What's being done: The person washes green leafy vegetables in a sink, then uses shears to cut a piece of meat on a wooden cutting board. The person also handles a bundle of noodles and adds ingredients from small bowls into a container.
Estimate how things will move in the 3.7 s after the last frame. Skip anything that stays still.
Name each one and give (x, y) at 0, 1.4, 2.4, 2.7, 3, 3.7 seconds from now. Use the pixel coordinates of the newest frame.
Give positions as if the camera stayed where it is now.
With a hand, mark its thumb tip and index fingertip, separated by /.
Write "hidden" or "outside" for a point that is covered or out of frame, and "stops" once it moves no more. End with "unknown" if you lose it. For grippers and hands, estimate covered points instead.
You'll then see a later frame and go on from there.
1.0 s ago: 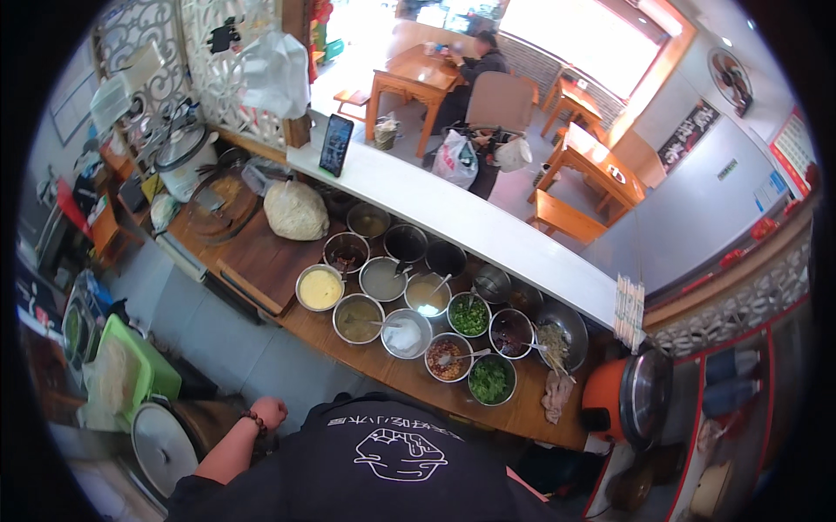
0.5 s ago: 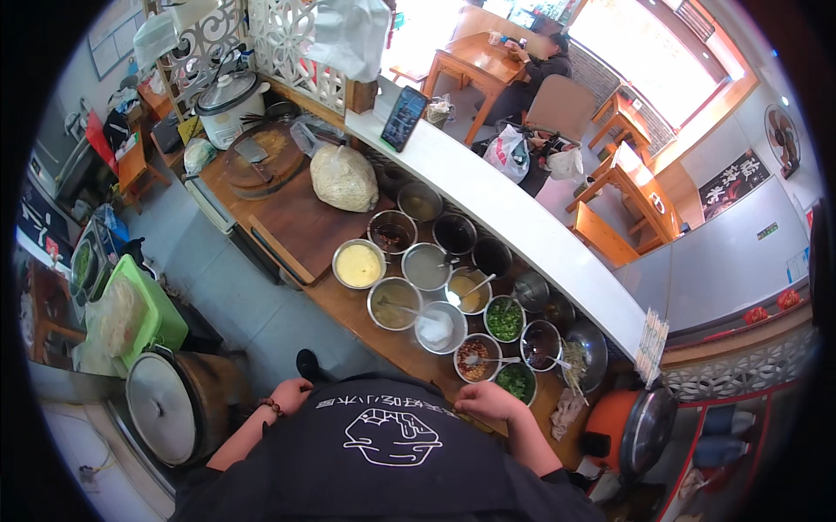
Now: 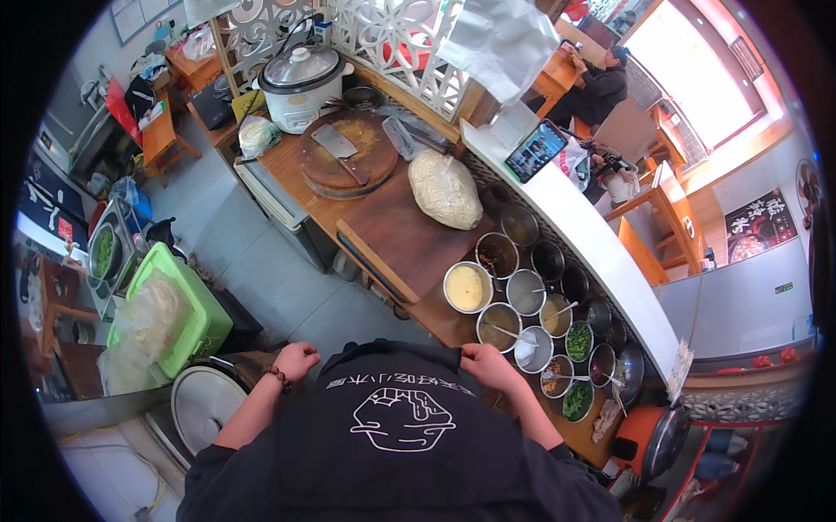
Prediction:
cleaver with wooden handle: (338, 146) (370, 133) (338, 148) stops
left hand: (319, 358)/(315, 354) (263, 271)/(263, 269) (254, 173)/(252, 161) (259, 170)/(262, 148) (255, 164)/(260, 147) (256, 258)/(257, 250)
right hand: (461, 362)/(460, 362) (376, 161)/(381, 158) (356, 190)/(361, 194) (379, 237)/(381, 236) (470, 220)/(465, 226) (528, 176)/(541, 173)

